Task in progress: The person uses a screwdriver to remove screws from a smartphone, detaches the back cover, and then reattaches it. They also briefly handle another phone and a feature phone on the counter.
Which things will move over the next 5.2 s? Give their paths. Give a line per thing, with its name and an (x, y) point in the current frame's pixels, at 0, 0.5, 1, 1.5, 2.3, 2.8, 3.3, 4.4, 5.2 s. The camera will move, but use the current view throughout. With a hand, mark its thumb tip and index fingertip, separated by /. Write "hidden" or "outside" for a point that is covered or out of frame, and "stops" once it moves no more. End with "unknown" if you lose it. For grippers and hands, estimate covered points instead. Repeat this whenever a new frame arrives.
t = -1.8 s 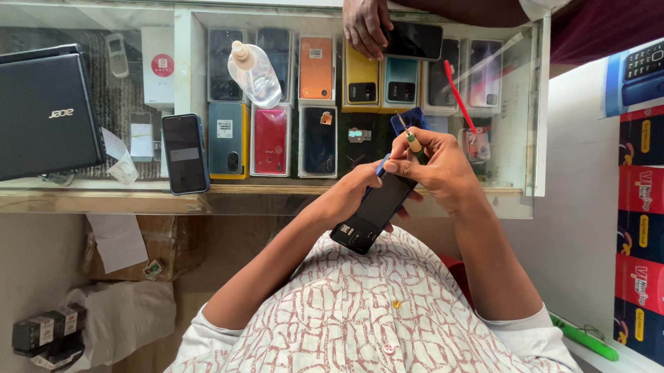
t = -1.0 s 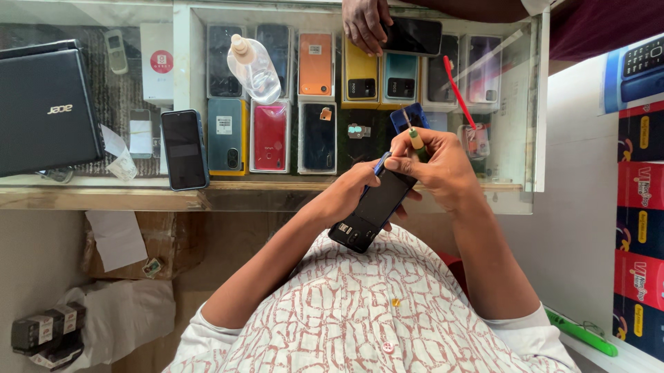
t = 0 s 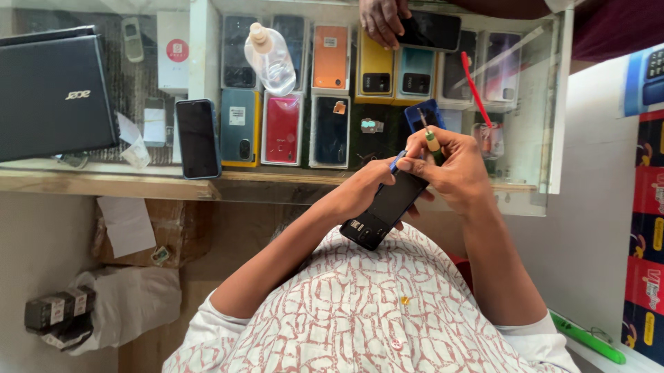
black and blue smartphone without back cover: (385, 206) (381, 205) (382, 200) (381, 193) (405, 180) (400, 183) (395, 187) (370, 204) (386, 208)
small green and yellow screwdriver: (432, 142) (421, 141) (429, 148) (434, 147) (463, 140) (458, 145) (453, 151) (426, 148) (434, 144)
smartphone in light blue case: (197, 139) (197, 139) (197, 139) (193, 135) (201, 151) (210, 152) (208, 147) stops
left hand: (392, 173)/(422, 175) (383, 173)/(414, 143) (306, 158)/(314, 149) (216, 138)/(170, 125) (185, 162)/(164, 128) (177, 152)/(217, 123) (202, 162)/(164, 147) (389, 180)/(416, 159) (402, 182)/(430, 136)
right hand: (401, 163)/(413, 158) (397, 162)/(394, 152) (407, 167)/(404, 160) (412, 163)/(408, 157) (440, 154)/(436, 147) (435, 157)/(432, 150) (431, 162)/(427, 156) (400, 164)/(397, 158) (415, 155)/(407, 150)

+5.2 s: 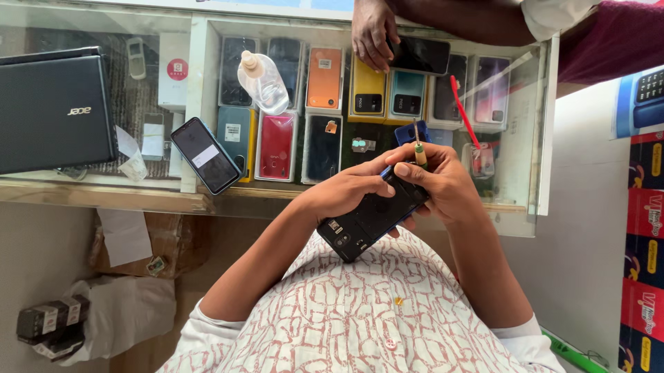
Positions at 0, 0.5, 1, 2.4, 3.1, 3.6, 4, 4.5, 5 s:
black and blue smartphone without back cover: (373, 216) (373, 214) (393, 204) (374, 220) (375, 218) (377, 210) (379, 186) (381, 160) (377, 154)
small green and yellow screwdriver: (420, 154) (428, 161) (486, 174) (416, 197) (426, 170) (442, 153) (432, 179) (423, 184) (422, 175)
left hand: (389, 190)/(417, 146) (388, 189)/(417, 141) (416, 192)/(425, 156) (380, 176)/(417, 188) (378, 177)/(415, 183) (394, 179)/(419, 180) (397, 157)/(410, 144) (394, 151)/(399, 129) (385, 157)/(390, 129)
right hand: (401, 165)/(395, 160) (400, 170)/(405, 157) (448, 171)/(450, 171) (407, 180)/(398, 173) (396, 173)/(400, 162) (434, 149)/(415, 152) (434, 189)/(443, 178) (427, 189)/(432, 178) (422, 183)/(428, 170)

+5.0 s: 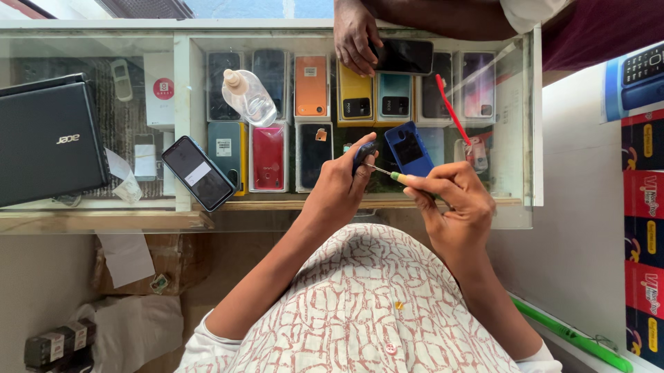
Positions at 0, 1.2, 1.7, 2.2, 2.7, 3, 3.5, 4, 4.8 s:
black and blue smartphone without back cover: (361, 161) (356, 177) (358, 174) (358, 176) (354, 175) (355, 175) (353, 177) (350, 183) (335, 177)
small green and yellow screwdriver: (405, 179) (391, 180) (391, 179) (392, 180) (389, 181) (389, 182) (391, 182) (385, 184) (426, 174)
left hand: (369, 163)/(372, 135) (362, 170)/(366, 162) (361, 172)/(366, 162) (363, 172)/(367, 161) (360, 173)/(365, 163) (362, 171)/(364, 165) (360, 174)/(362, 167) (356, 179)/(357, 170) (311, 130)/(352, 130)
right hand: (405, 187)/(410, 174) (387, 178)/(393, 174) (388, 179)/(393, 175) (389, 178)/(394, 172) (385, 181)/(388, 174) (385, 179)/(388, 176) (388, 182)/(390, 176) (387, 180)/(383, 174) (414, 173)/(418, 167)

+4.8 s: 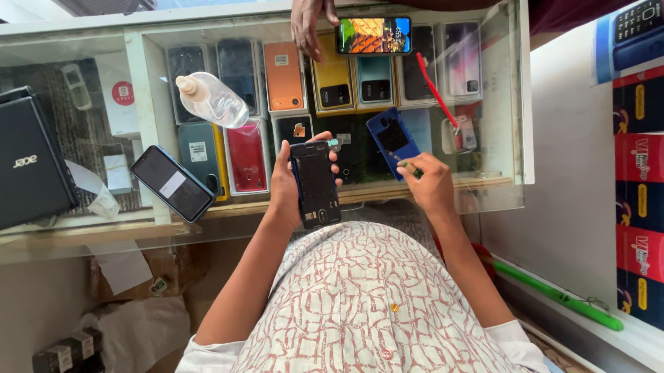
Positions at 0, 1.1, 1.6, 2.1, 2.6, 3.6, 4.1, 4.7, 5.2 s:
black and blue smartphone without back cover: (315, 184) (333, 169) (348, 177) (347, 177) (349, 176) (347, 179) (345, 185) (331, 180) (329, 180)
small green and yellow screwdriver: (411, 169) (395, 153) (420, 129) (412, 123) (405, 138) (402, 140) (402, 142) (397, 158) (386, 159)
left hand: (284, 138)/(329, 132) (308, 110)/(365, 120) (322, 114)/(382, 126) (321, 113)/(376, 120) (317, 120)/(371, 120) (320, 129)/(367, 125) (318, 124)/(371, 126) (300, 127)/(352, 114) (301, 129)/(350, 115)
right hand: (399, 169)/(402, 163) (392, 156)/(395, 153) (399, 125)/(405, 127) (391, 120)/(392, 130) (385, 139)/(387, 148) (374, 145)/(377, 146) (380, 142)/(378, 151) (397, 166)/(401, 155) (386, 166)/(389, 153)

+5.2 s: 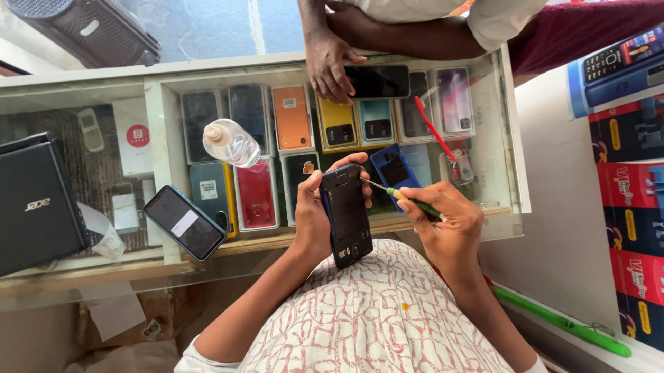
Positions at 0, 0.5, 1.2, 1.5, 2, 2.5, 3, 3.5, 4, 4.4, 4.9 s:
black and blue smartphone without back cover: (347, 216) (349, 216) (346, 219) (336, 217) (330, 219) (330, 221) (329, 223) (328, 225) (329, 224) (332, 217) (359, 211)
small green and yellow screwdriver: (400, 195) (400, 195) (398, 195) (383, 191) (368, 198) (367, 199) (365, 200) (364, 204) (365, 202) (386, 191) (405, 227)
left hand: (320, 169)/(363, 154) (325, 173)/(363, 157) (332, 182)/(363, 164) (324, 175)/(354, 172) (319, 181)/(345, 184) (320, 185)/(342, 186) (319, 187)/(342, 187) (320, 187)/(342, 188) (319, 186)/(340, 187) (326, 179)/(342, 175) (357, 171)/(368, 159)
right hand: (401, 202)/(403, 189) (401, 200)/(406, 184) (396, 199)/(402, 185) (377, 187)/(389, 187) (365, 195)/(374, 196) (364, 197)/(370, 197) (363, 199)/(369, 198) (361, 202)/(364, 199) (361, 200)/(363, 194) (389, 198)/(383, 183) (378, 228)/(375, 228)

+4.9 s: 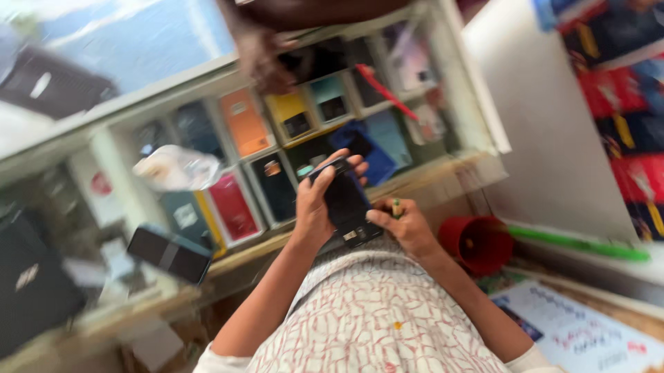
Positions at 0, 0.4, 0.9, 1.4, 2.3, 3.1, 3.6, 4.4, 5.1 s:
black and blue smartphone without back cover: (345, 204) (415, 224) (518, 297) (549, 355) (536, 325) (548, 372) (523, 368) (524, 363) outside
small green and yellow screwdriver: (396, 208) (463, 241) (569, 328) (614, 372) (612, 354) (590, 333) (571, 329) (556, 331) (544, 320)
left hand: (330, 167)/(343, 149) (413, 202)/(425, 179) (517, 273)/(525, 250) (534, 310)/(544, 327) (525, 275)/(571, 297) (517, 303)/(568, 326) (506, 304)/(545, 329) (505, 302)/(536, 319) (510, 349)/(521, 335)
right hand: (369, 215)/(367, 215) (437, 238)/(433, 245) (542, 320)/(531, 321) (582, 356)/(573, 357) (598, 345)/(608, 344) (570, 328)/(573, 327) (543, 327)/(545, 325) (536, 326)/(544, 321) (527, 321)/(514, 317)

